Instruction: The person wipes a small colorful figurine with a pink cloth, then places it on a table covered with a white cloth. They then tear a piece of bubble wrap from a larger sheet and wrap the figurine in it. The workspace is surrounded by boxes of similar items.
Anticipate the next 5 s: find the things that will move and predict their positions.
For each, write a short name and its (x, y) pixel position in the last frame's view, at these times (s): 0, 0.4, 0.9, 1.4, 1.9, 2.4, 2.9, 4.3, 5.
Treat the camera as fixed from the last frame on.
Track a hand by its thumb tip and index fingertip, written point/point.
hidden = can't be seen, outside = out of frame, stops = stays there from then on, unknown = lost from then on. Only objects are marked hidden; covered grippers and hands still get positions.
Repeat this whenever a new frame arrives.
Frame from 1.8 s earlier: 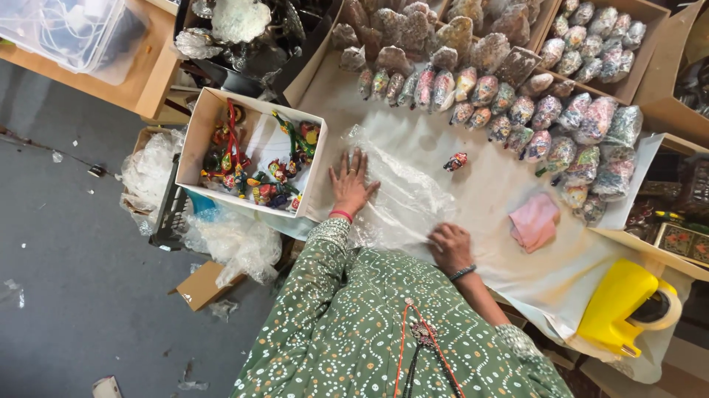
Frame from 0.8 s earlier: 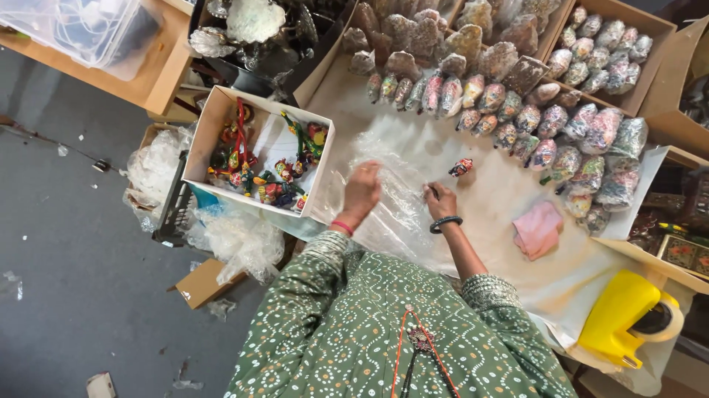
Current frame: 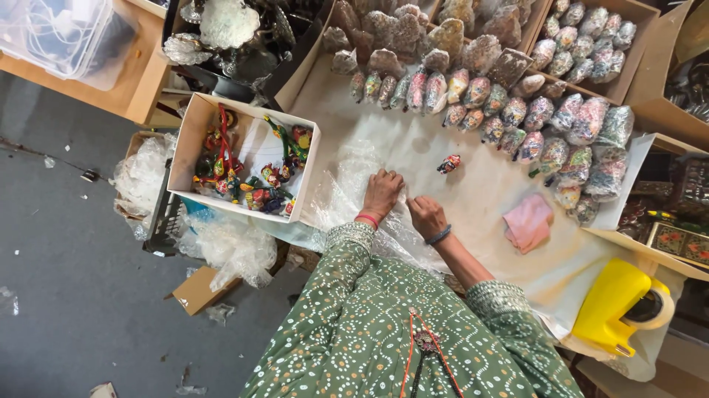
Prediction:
large bubble wrap sheet: (366, 201) (363, 201) (370, 208) (368, 198) (363, 201) (361, 201) (361, 193) (356, 194) (216, 216)
small bubble wrap piece: hidden hidden hidden hidden hidden hidden (416, 231) (517, 214) (459, 191)
left hand: (403, 184)/(400, 183) (402, 179)/(400, 179) (392, 171)/(390, 171) (390, 195)/(388, 171) (408, 181)/(396, 181) (389, 170)/(383, 185) (383, 153)/(368, 137) (362, 183)/(354, 176) (206, 204)/(204, 202)
right hand: (408, 203)/(409, 202) (412, 218)/(414, 219) (420, 203)/(421, 193) (405, 183)/(411, 186) (398, 194)/(405, 195) (389, 206)/(401, 216) (430, 235)/(441, 221) (543, 239)/(544, 242) (489, 211)/(502, 216)

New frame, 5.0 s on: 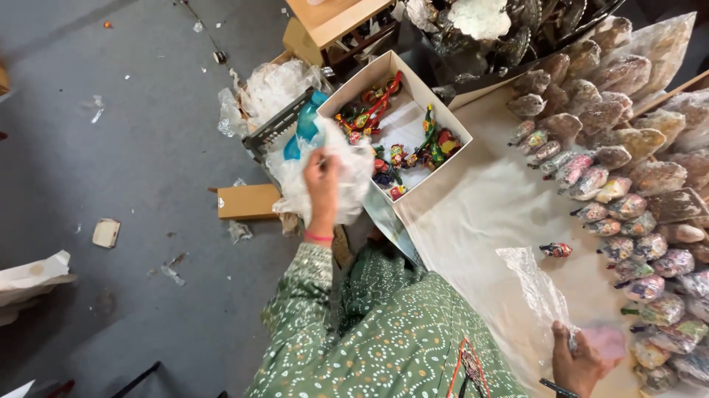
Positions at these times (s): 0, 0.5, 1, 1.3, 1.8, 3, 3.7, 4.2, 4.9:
large bubble wrap sheet: (330, 171) (321, 174) (312, 187) (312, 187) (308, 195) (340, 211) stops
small bubble wrap piece: (537, 290) (533, 292) (515, 273) (509, 271) (500, 263) (508, 310) (512, 304) (493, 298) (475, 284)
left hand: (335, 158)/(333, 154) (295, 170)/(292, 161) (343, 192)/(338, 184) (356, 192)/(347, 176) (358, 212)/(356, 204) (465, 279)/(490, 242) (505, 265)/(510, 250) (505, 268)/(490, 270) (482, 242)/(473, 245)
right hand: (557, 325)/(565, 338) (544, 325)/(547, 333) (527, 305)/(536, 315) (522, 304)/(527, 312) (516, 300)/(516, 305) (560, 350)/(567, 349) (500, 276)/(504, 275) (492, 275)/(494, 282) (474, 284)/(477, 293)

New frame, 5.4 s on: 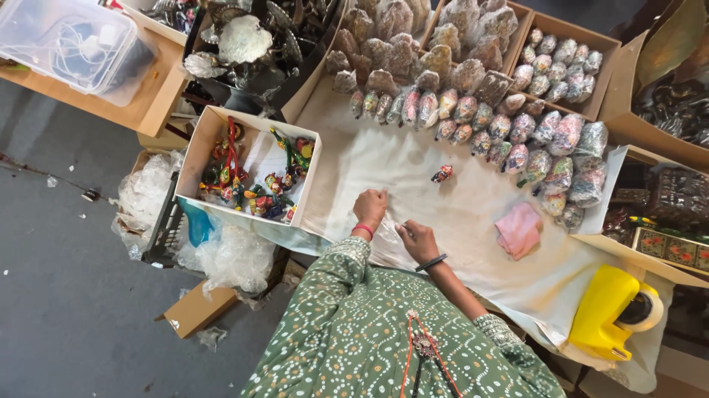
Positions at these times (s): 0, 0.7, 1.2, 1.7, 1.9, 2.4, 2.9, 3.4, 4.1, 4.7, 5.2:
small bubble wrap piece: (393, 229) (416, 230) (419, 223) (415, 218) (430, 213) (480, 215) (456, 215) (471, 211) (449, 205) (462, 202) (468, 218)
bubble wrap offcut: hidden hidden hidden (390, 212) (387, 224) (342, 206) (285, 182) (285, 187) (286, 195) stops
left hand: (385, 188)/(379, 199) (411, 215)/(409, 215) (417, 206)/(413, 205) (408, 196)/(408, 192) (407, 211)/(395, 209) (354, 202)/(353, 194) (291, 184)/(289, 188) (304, 184)/(290, 184) (428, 191)/(427, 191) (467, 208)/(472, 197) (467, 226)/(481, 206)
right hand: (399, 226)/(405, 230) (417, 211)/(417, 210) (418, 203)/(418, 207) (414, 206)/(416, 213) (423, 196)/(430, 210) (487, 203)/(488, 217) (446, 227)/(459, 207) (463, 219)/(468, 211) (483, 199)/(487, 200) (475, 210)/(466, 197) (468, 224)/(457, 202)

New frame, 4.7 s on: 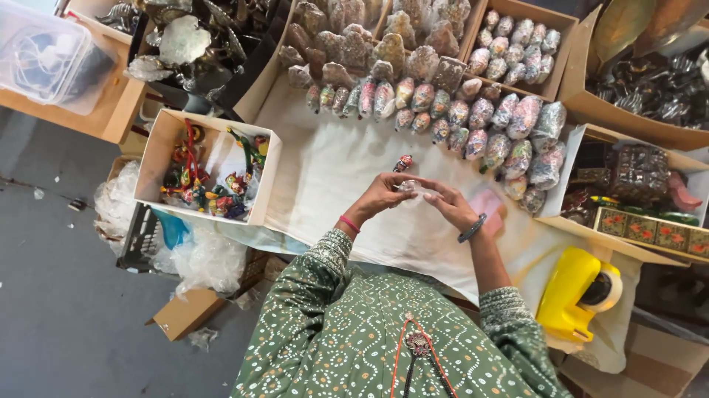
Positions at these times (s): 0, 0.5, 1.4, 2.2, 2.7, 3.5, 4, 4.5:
small bubble wrap piece: (413, 188) (418, 203) (398, 183) (391, 183) (382, 188) (389, 181) (388, 191) (407, 183)
left hand: (416, 194)/(422, 183) (415, 211)/(428, 191) (386, 172)/(387, 169) (377, 165)/(376, 168) (366, 168)/(370, 168) (370, 174)/(375, 165) (377, 182)/(381, 174) (369, 173)/(363, 163)
right hand: (428, 195)/(420, 182) (421, 209)/(409, 188) (416, 189)/(419, 185) (414, 188)/(419, 179) (397, 203)/(400, 194) (391, 211)/(395, 203) (403, 200)/(404, 191) (409, 195)/(411, 194)

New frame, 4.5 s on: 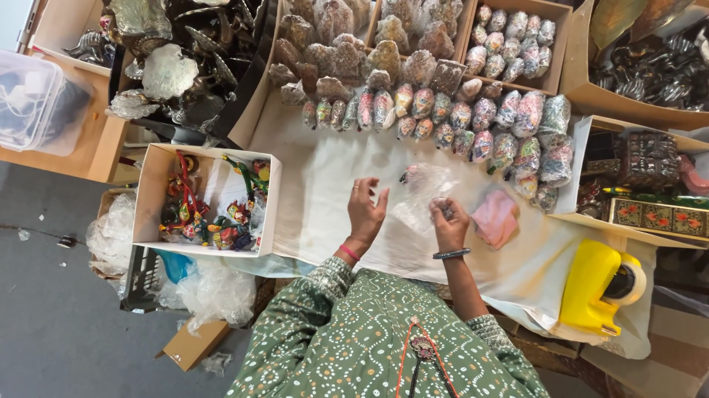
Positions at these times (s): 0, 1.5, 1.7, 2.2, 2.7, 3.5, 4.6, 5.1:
small bubble wrap piece: (427, 193) (410, 180) (410, 184) (413, 175) (415, 181) (413, 178) (422, 180) (414, 180)
left hand: (390, 190)/(383, 180) (400, 161)/(397, 168) (397, 158)/(392, 166) (413, 180)/(410, 174) (412, 189)/(403, 180) (405, 192)/(401, 178) (401, 195)/(401, 181) (399, 196)/(401, 180)
right hand: (430, 205)/(432, 204) (431, 173)/(432, 180) (430, 173)/(430, 179) (428, 176)/(429, 181) (425, 178)/(432, 180) (427, 178)/(424, 163) (438, 178)/(445, 167) (426, 175)/(424, 168)

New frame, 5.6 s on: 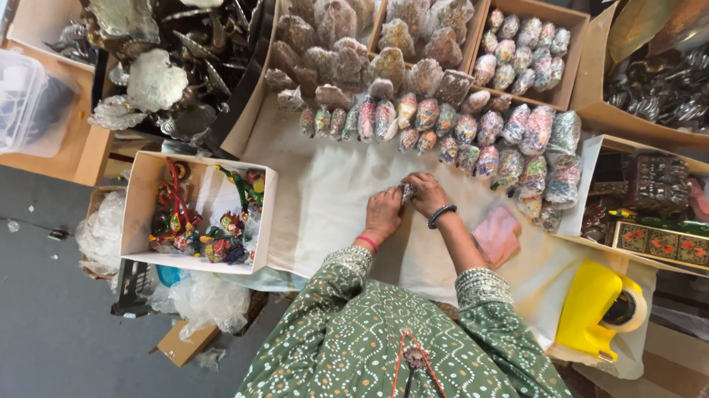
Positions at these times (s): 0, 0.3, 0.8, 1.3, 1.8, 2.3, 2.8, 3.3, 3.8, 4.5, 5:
small colorful figurine: (409, 191) (417, 190) (421, 210) (421, 214) (412, 208) (410, 217) (412, 214) (403, 211) stops
small bubble wrap piece: (409, 190) (414, 179) (421, 196) (418, 204) (416, 197) (414, 209) (415, 207) (406, 204) (412, 206) (407, 208) (406, 204)
left hand: (400, 206)/(400, 190) (362, 180)/(364, 172) (406, 203)/(417, 195) (412, 217)/(422, 205) (411, 215)/(416, 197) (407, 209)/(417, 200) (409, 208)/(417, 197) (405, 203)/(410, 191) (410, 205)/(417, 195) stops
right hand: (415, 194)/(404, 180) (409, 200)/(413, 180) (438, 210)/(417, 198) (436, 210)/(415, 200) (441, 205)/(464, 176) (430, 211)/(424, 199) (426, 209)/(432, 203) (417, 216)/(418, 207) (417, 211)/(421, 207) (422, 210)/(412, 198) (419, 212)/(417, 203)

